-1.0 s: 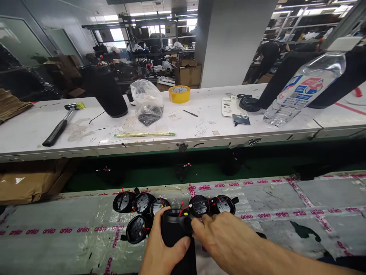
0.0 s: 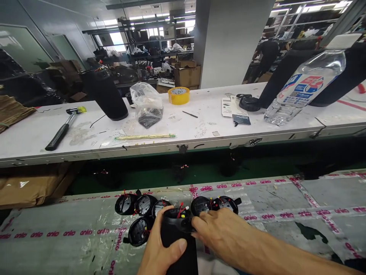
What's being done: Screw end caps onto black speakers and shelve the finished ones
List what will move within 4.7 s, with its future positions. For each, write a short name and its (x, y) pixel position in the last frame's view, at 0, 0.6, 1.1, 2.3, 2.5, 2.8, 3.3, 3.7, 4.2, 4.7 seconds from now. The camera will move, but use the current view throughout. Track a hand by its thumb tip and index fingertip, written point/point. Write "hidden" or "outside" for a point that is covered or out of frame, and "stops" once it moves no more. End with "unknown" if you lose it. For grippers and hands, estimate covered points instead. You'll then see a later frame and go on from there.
left hand: (183, 239)/(173, 208) (185, 238)/(170, 210) (188, 239)/(177, 208) (170, 226)/(172, 208) (169, 227)/(172, 208) (167, 229)/(172, 208) (168, 231)/(175, 209) (169, 229)/(178, 210) (170, 229)/(178, 210) (172, 231)/(175, 211)
right hand: (195, 234)/(198, 233) (206, 235)/(202, 239) (197, 234)/(201, 233) (192, 227)/(198, 227) (191, 230)/(199, 228) (193, 228)/(199, 227) (194, 233)/(199, 230) (195, 231)/(201, 227) stops

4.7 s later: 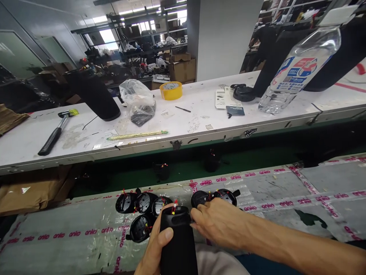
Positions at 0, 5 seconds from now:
left hand: (168, 227)/(173, 207) (157, 222)/(157, 203)

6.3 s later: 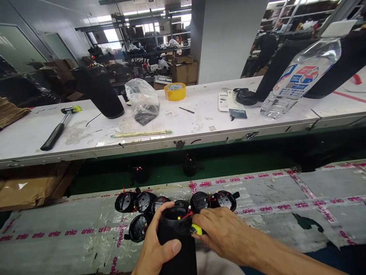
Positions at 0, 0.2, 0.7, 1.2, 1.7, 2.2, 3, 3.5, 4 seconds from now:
black cylindrical speaker: (177, 243) (175, 238) (182, 234) (181, 235) (181, 234) (180, 238) (182, 240) (182, 237) (181, 236)
yellow and black screwdriver: (199, 231) (208, 212) (202, 221) (206, 218) (205, 220) (203, 225) (205, 228) (205, 230) (208, 224)
left hand: (177, 239)/(172, 203) (165, 232)/(171, 202) (163, 212)/(166, 200) unknown
right hand: (194, 231)/(195, 225) (200, 214)/(196, 214) (191, 223)/(195, 216) (196, 223)/(197, 215) (203, 226)/(199, 223) (209, 224)/(203, 226) (214, 228)/(207, 229) (222, 232)/(210, 230) (209, 223)/(205, 221)

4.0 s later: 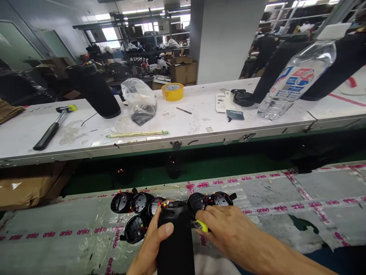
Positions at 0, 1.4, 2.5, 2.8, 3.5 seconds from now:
black cylindrical speaker: (176, 240) (183, 245) (186, 236) (200, 219) (259, 192)
yellow and black screwdriver: (203, 227) (213, 209) (223, 209) (224, 205) (281, 199)
left hand: (171, 225)/(172, 201) (190, 231)/(184, 201) (191, 226)/(183, 198) (212, 229)/(193, 190) (151, 167)/(144, 162)
right hand: (205, 226)/(200, 224) (220, 212)/(214, 214) (213, 219)/(209, 204) (209, 232)/(206, 190) (259, 191)/(266, 192)

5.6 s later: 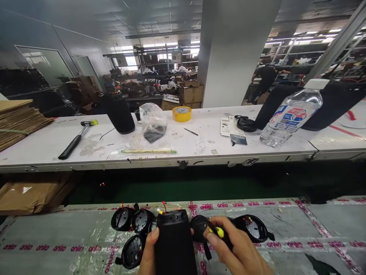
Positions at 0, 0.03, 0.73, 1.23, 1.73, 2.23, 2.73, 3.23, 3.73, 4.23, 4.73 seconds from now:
black cylindrical speaker: (174, 244) (175, 245) (183, 257) (188, 264) (189, 269) (189, 267) (188, 265) (187, 267) (187, 264) (193, 266) (191, 263)
yellow and black screwdriver: (221, 235) (218, 233) (207, 257) (214, 258) (216, 268) (214, 257) (212, 256) (213, 261) (222, 252) (216, 237) (216, 239)
left hand: (160, 223)/(181, 219) (159, 224)/(181, 220) (181, 250)/(183, 224) (185, 254)/(185, 221) (197, 269)/(187, 227) (190, 260)/(187, 225) (193, 259)/(187, 223) (196, 262)/(180, 224) (194, 253)/(185, 224) (182, 246)/(181, 221) (188, 250)/(195, 227)
right hand: (208, 234)/(205, 230) (208, 234)/(205, 230) (204, 261)/(200, 258) (213, 258)/(212, 258) (227, 268)/(217, 267) (209, 258)/(211, 259) (208, 258)/(211, 258) (214, 261)/(214, 262) (209, 248)/(209, 248) (204, 240)/(201, 231) (208, 233)/(204, 225)

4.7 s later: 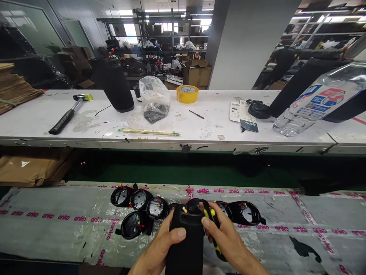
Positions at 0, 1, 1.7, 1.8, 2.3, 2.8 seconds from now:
black cylindrical speaker: (185, 241) (179, 244) (177, 242) (179, 241) stops
yellow and black screwdriver: (212, 222) (203, 237) (199, 238) (199, 240) (194, 233) (199, 232)
left hand: (185, 231)/(192, 210) (189, 236)/(181, 209) (187, 235)/(174, 211) (187, 235)/(173, 210) (184, 229)/(170, 210) (185, 231)/(177, 208)
right hand: (205, 216)/(201, 208) (208, 236)/(202, 238) (212, 241)/(203, 239) (214, 242)/(203, 239) (209, 245)/(199, 242) (194, 233)/(200, 231)

